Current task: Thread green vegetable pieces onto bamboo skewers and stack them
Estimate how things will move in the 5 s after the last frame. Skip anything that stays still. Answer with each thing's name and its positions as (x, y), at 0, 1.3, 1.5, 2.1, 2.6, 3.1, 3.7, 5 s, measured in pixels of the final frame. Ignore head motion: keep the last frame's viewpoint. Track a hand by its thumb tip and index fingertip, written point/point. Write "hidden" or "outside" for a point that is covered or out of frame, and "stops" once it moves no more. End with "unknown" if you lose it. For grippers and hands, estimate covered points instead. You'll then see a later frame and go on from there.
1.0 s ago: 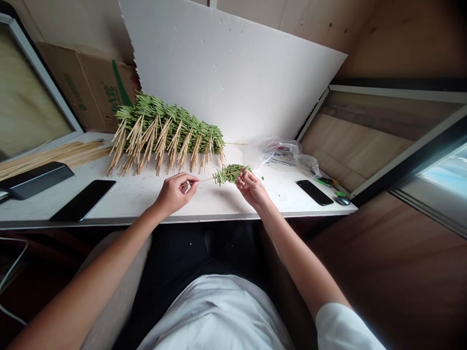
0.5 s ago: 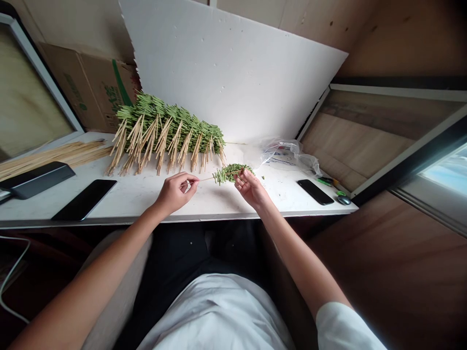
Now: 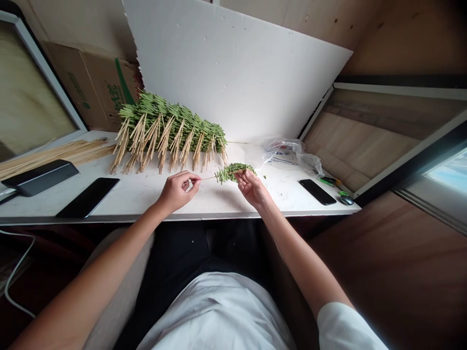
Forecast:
right hand: (245, 171)/(243, 171) (242, 171)/(241, 172) (242, 172)/(242, 172) (235, 176)/(236, 177) (231, 179)/(233, 175) (242, 174)/(242, 169) (244, 171)/(241, 171) (242, 171)/(241, 173)

